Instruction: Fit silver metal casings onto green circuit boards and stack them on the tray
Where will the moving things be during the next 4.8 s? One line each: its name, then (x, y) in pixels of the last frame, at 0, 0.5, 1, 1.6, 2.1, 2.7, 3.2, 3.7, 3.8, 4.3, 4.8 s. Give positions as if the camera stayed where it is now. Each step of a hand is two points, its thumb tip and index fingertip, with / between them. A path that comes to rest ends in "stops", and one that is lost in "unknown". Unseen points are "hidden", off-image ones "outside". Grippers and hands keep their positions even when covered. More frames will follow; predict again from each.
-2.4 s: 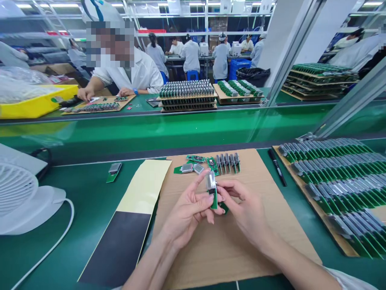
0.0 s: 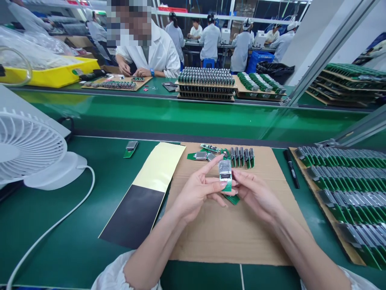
green circuit board with silver display: (226, 175) (208, 166) (203, 173) (198, 168) (127, 146) (138, 153) (188, 174) (192, 177) (190, 176) (186, 136) (192, 119)
green circuit board with silver display: (233, 199) (233, 199) (223, 186) (200, 165) hidden hidden (189, 182) (195, 186) (193, 186) (190, 143) hidden
green circuit board with silver display: (130, 148) (130, 148) (130, 148) (130, 148) (130, 148) (140, 150) (191, 168) (198, 171) (196, 170) (186, 127) hidden
left hand: (233, 184)/(223, 156) (211, 163)/(203, 151) (209, 176)/(210, 169) (202, 166)/(195, 158) (132, 139)/(128, 137) (147, 151)/(145, 143) (189, 176)/(196, 160) (194, 175)/(202, 159) (193, 175)/(201, 159) (194, 145)/(187, 122) (195, 116)/(189, 113)
right hand: (232, 172)/(230, 179) (236, 166)/(234, 179) (220, 186)/(227, 188) (226, 177)/(221, 176) (221, 179)/(217, 179) (219, 182)/(216, 181) (216, 184)/(212, 189) (216, 184)/(212, 189) (216, 184)/(212, 189) (214, 183)/(209, 190) (210, 182)/(205, 190)

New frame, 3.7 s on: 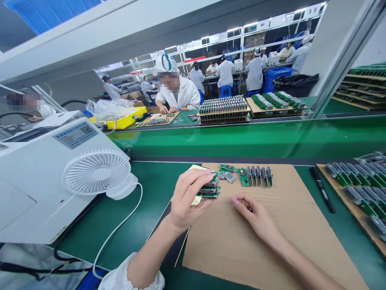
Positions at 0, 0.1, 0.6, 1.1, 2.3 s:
green circuit board with silver display: (209, 190) (207, 190) (205, 159) (212, 141) (230, 142)
green circuit board with silver display: (209, 195) (207, 194) (208, 164) hidden hidden
green circuit board with silver display: (210, 184) (208, 184) (206, 152) hidden hidden
left hand: (212, 189)/(214, 177) (211, 189)/(213, 177) (212, 165)/(206, 148) (215, 138)/(209, 136) (174, 203)/(170, 207)

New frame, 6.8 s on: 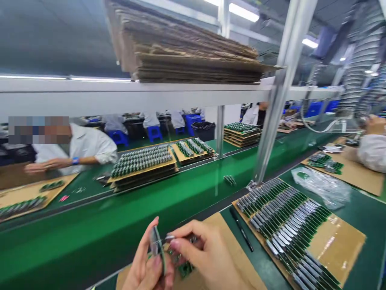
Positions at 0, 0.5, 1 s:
right hand: (168, 242)/(164, 242) (177, 243)/(174, 249) (173, 250)/(170, 255)

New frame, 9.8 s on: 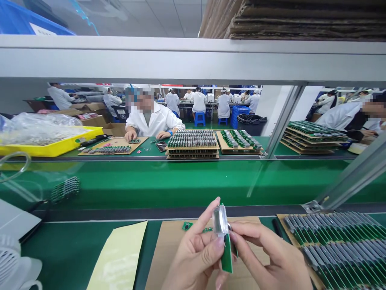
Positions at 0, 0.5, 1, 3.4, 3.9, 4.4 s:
green circuit board with silver display: (223, 235) (216, 239) (219, 239) hidden hidden hidden
green circuit board with silver display: (194, 228) (194, 228) (194, 228) hidden (214, 231) (223, 239)

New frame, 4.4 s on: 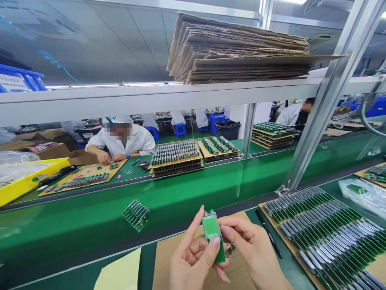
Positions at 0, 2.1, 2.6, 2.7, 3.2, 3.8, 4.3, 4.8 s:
small round silver coin cell: hidden outside (376, 263) (377, 261) (318, 220) (257, 225) (244, 214) (215, 215)
bunch of green circuit boards: (136, 215) hidden hidden (192, 198) (186, 228) (186, 263) stops
green circuit board with silver display: hidden hidden hidden hidden hidden hidden (166, 217) (200, 229)
right hand: (220, 226)/(211, 231) outside (381, 259)/(371, 264) (385, 260)/(375, 263) (326, 224)/(312, 216) (262, 228)/(251, 228) (249, 217)/(241, 216) (217, 220)/(214, 219)

